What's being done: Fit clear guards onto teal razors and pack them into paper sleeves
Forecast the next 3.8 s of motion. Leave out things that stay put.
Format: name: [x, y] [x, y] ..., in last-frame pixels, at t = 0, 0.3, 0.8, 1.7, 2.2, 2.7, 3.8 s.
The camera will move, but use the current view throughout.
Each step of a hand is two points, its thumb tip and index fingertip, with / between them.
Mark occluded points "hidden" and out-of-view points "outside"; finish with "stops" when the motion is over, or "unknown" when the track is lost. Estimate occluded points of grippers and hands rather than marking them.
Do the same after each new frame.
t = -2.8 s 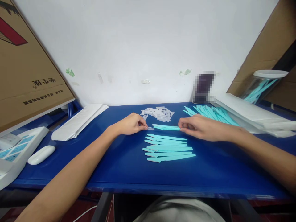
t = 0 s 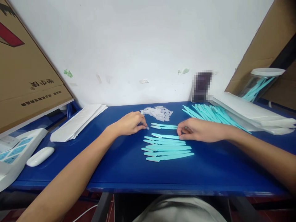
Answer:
teal razor: [166, 136] [169, 134] [169, 132] [165, 131] stops
teal razor: [165, 139] [165, 139] [165, 139] [165, 139] [165, 139] [165, 139] [170, 134]
clear razor guard: [148, 128] [151, 130] [152, 131] [154, 130] stops
clear razor guard: hidden hidden hidden hidden hidden [142, 116] [143, 129]
left hand: [145, 128]/[147, 130] [149, 130]/[151, 132] [148, 131]/[150, 133] [149, 130]/[149, 129] [152, 130]/[151, 133] [141, 118]/[143, 118] [140, 128]/[144, 131]
right hand: [179, 138]/[183, 140] [185, 138]/[191, 140] [186, 137]/[187, 138] [178, 132]/[178, 135] [175, 130]/[176, 134] [176, 129]/[177, 132] [182, 139]/[187, 140]

